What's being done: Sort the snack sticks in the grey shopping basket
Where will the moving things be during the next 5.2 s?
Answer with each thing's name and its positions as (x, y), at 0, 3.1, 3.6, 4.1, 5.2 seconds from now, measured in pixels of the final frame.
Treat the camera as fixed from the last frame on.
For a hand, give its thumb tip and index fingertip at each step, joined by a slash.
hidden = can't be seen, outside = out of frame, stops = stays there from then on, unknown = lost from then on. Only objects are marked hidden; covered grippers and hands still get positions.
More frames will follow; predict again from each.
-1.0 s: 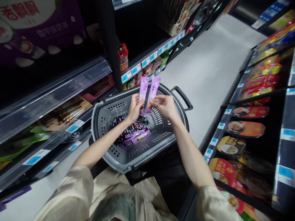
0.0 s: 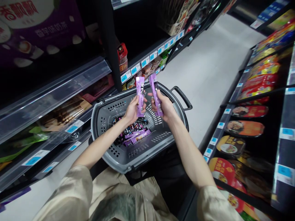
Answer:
right hand: (157, 87)/(147, 93) (143, 117)/(143, 112) (149, 117)/(149, 111) (154, 116)/(154, 112) (151, 114)/(153, 111)

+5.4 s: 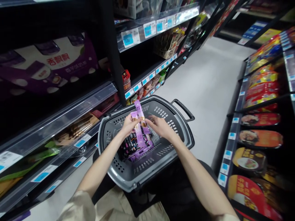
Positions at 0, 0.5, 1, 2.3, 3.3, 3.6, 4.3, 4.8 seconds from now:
purple snack stick: (138, 130) (135, 125) (150, 115) (147, 123) (146, 123) (145, 122) (138, 116) (136, 118)
purple snack stick: (142, 117) (147, 117) (169, 103) (159, 109) (156, 109) (156, 109) (148, 116) (149, 117)
left hand: (143, 119)/(139, 115) (123, 108)/(130, 109) (144, 123)/(142, 119) (150, 128)/(146, 125) (149, 128)/(145, 125) (148, 126)/(145, 123) (140, 118)/(136, 116) (143, 122)/(132, 118)
right hand: (145, 121)/(147, 121) (142, 122)/(144, 121) (156, 106)/(160, 107) (147, 115)/(151, 113) (146, 115)/(148, 115) (147, 112)/(150, 113) (144, 116)/(143, 119) (142, 117)/(145, 117)

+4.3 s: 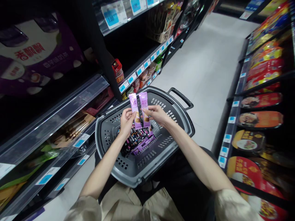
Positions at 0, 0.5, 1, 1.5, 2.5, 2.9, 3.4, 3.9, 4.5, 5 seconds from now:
purple snack stick: (135, 110) (133, 113) (133, 112) (135, 111) (137, 110) (139, 109) (142, 107) (141, 103) (144, 102) (145, 103)
left hand: (137, 112)/(132, 110) (140, 116)/(129, 112) (133, 113)/(135, 107) (139, 114)/(137, 108) (138, 113)/(134, 109) (141, 115)/(138, 108) (140, 115)/(137, 109) (132, 109)/(126, 102) (134, 111)/(131, 106) (132, 110)/(132, 108)
right hand: (140, 110)/(141, 112) (139, 111)/(142, 111) (145, 103)/(143, 106) (145, 103)/(146, 108) (142, 112)/(144, 106) (141, 113)/(142, 106) (141, 108)/(144, 106) (145, 104)/(147, 103) (146, 101)/(148, 102) (144, 103)/(148, 103)

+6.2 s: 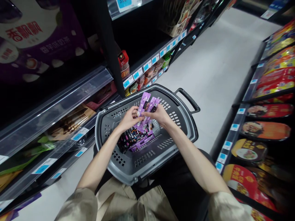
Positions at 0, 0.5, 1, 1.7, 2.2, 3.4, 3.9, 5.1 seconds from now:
purple snack stick: (142, 107) (136, 105) (142, 107) (140, 106) (125, 102) (123, 102) (122, 102) (134, 106)
purple snack stick: (150, 112) (148, 108) (149, 109) (156, 103) (147, 103) (146, 102) (144, 102) (142, 106)
left hand: (146, 119)/(141, 111) (146, 116)/(139, 110) (146, 119)/(141, 113) (146, 118)/(141, 111) (134, 104)/(130, 103) (134, 105)/(129, 104) (133, 105)/(128, 103) (138, 107)/(137, 111)
right hand: (141, 113)/(145, 109) (145, 106)/(148, 104) (145, 107)/(148, 101) (154, 98)/(156, 99) (163, 91)/(158, 99) (160, 100)/(162, 97) (157, 100)/(160, 96) (137, 116)/(139, 108)

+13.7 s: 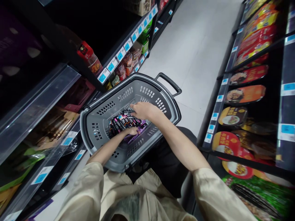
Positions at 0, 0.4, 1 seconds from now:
right hand: (131, 113)/(132, 108) (135, 105)/(136, 101) (115, 110)/(118, 108)

